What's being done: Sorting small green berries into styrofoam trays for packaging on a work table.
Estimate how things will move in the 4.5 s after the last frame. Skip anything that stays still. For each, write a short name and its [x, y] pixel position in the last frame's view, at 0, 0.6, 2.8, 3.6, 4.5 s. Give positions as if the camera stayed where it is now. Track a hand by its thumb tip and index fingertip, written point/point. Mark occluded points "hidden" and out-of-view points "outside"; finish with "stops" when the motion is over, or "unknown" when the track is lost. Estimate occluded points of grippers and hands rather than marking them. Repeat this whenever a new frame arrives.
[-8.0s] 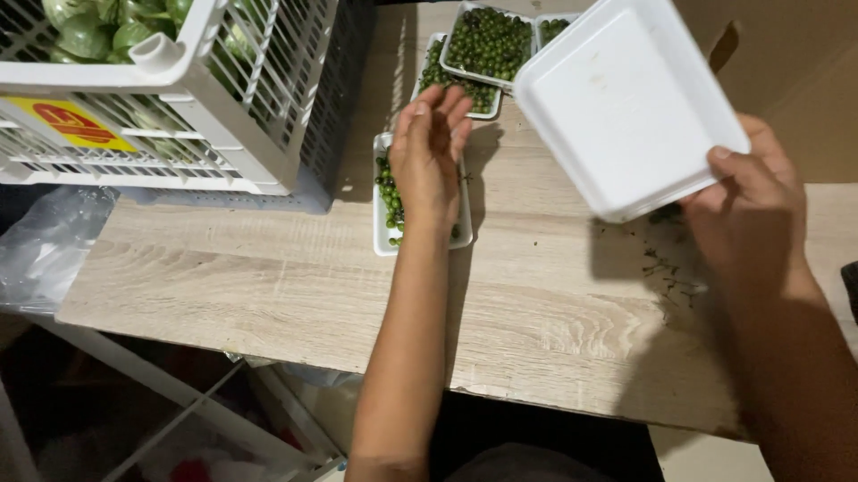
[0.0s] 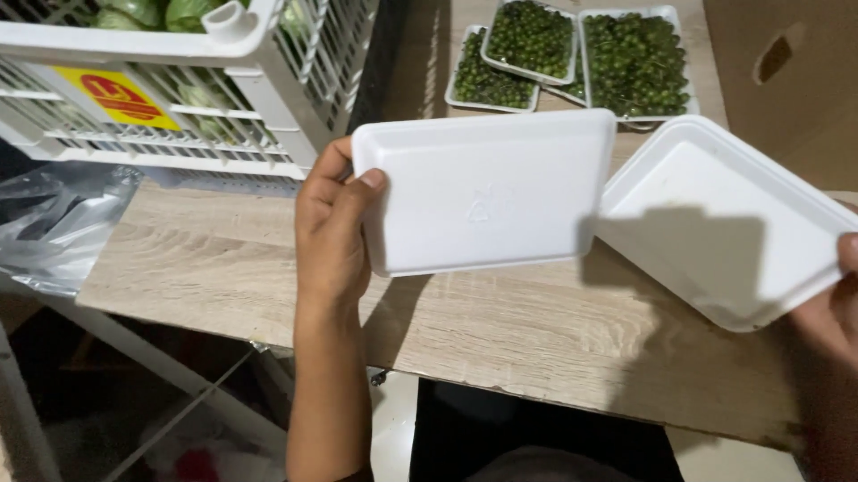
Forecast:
empty white foam tray with stained underside: [724, 222] [712, 227] [740, 192] [713, 191] [751, 185]
empty white foam tray: [483, 191] [470, 164] [562, 153] [520, 152] [491, 148]
left hand: [375, 175]/[377, 157] [371, 171]/[370, 146] [514, 267]/[548, 279] [510, 257]/[538, 255] [469, 250]/[518, 248]
right hand: [843, 240]/[811, 195] [832, 228]/[816, 202] [842, 248]/[804, 194] [837, 236]/[814, 206] [791, 281]/[773, 298]

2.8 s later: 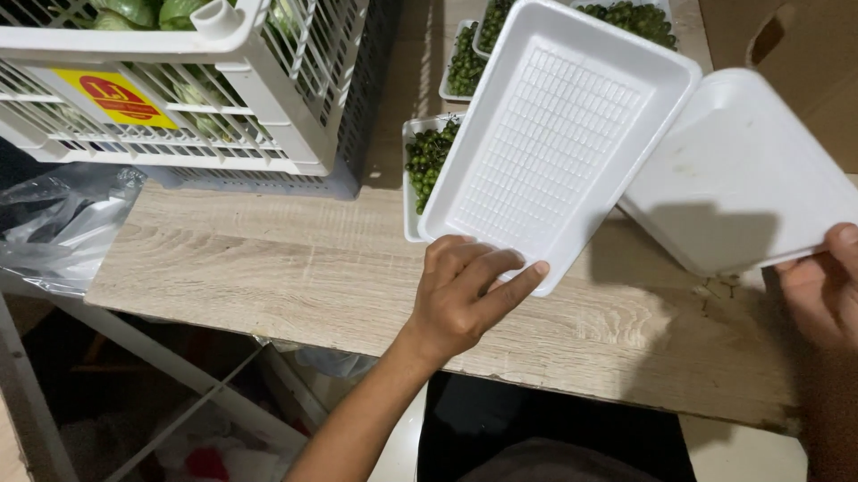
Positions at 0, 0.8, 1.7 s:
empty white foam tray with stained underside: [735, 177] [706, 176] [743, 168]
empty white foam tray: [552, 141] [511, 141] [483, 138]
left hand: [509, 255]/[541, 264] [504, 245]/[531, 241] [465, 240]/[511, 235]
right hand: [836, 229]/[799, 177] [829, 216]/[809, 189] [784, 263]/[767, 280]

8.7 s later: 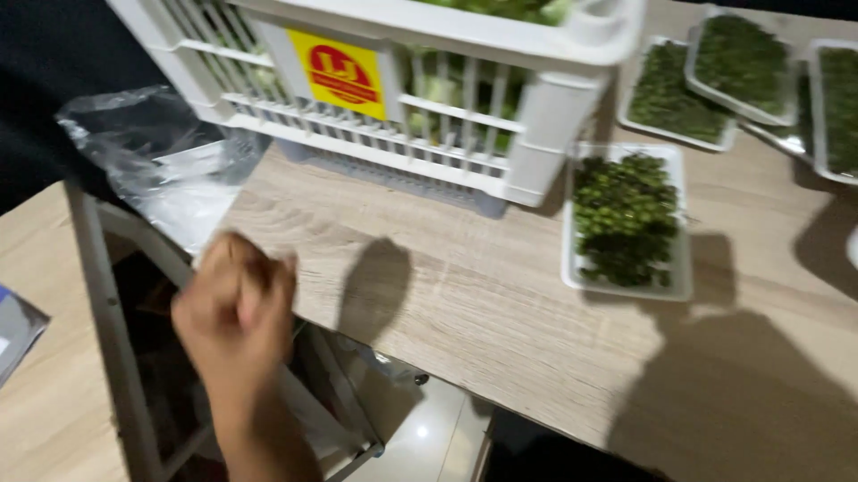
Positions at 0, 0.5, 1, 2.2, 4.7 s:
empty white foam tray with stained underside: hidden outside hidden [824, 391] [644, 304]
unwrapped tray of green berries: [626, 221] [626, 221] [626, 221] [626, 228] [591, 209]

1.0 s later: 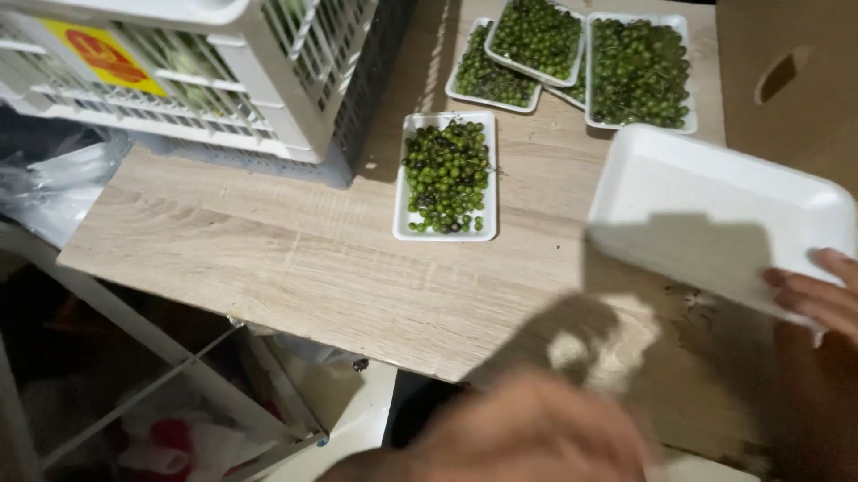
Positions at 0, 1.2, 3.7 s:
empty white foam tray with stained underside: hidden [592, 283] [445, 227]
unwrapped tray of green berries: [446, 175] [444, 172] [408, 156]
left hand: [572, 429]/[561, 378] [400, 208]/[398, 208] [376, 260]/[369, 237]

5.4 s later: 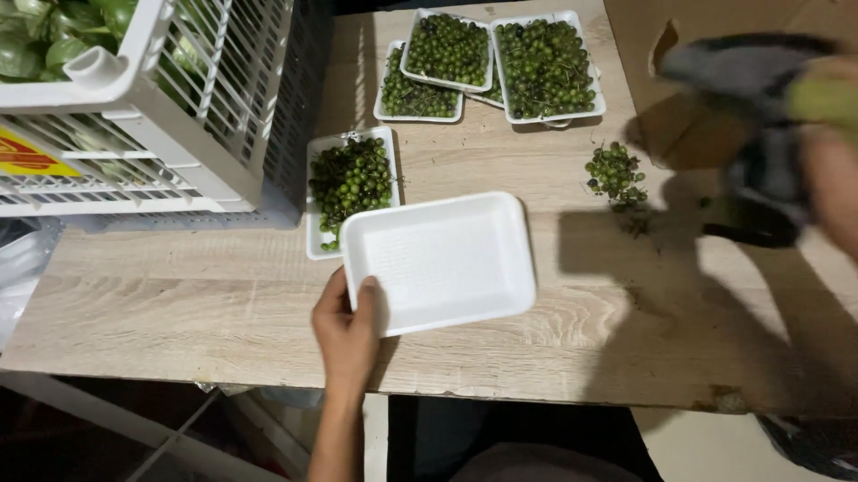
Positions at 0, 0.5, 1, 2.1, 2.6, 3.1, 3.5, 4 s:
empty white foam tray with stained underside: [437, 262] [506, 209] [514, 213] [511, 211] [528, 158] [542, 129] stops
unwrapped tray of green berries: [351, 187] [351, 187] [355, 188] [372, 236] stops
plastic-wrapped tray of green berries: [546, 67] [546, 67] [546, 67] [556, 67] [564, 44] [515, 129] [533, 181] [549, 205]
left hand: [368, 284]/[362, 259] [455, 225]/[428, 178] [416, 239]/[410, 223] [490, 276]/[498, 258] [507, 207]/[507, 210] [468, 140]/[485, 131] [514, 182]/[496, 169] [530, 204]/[524, 184]

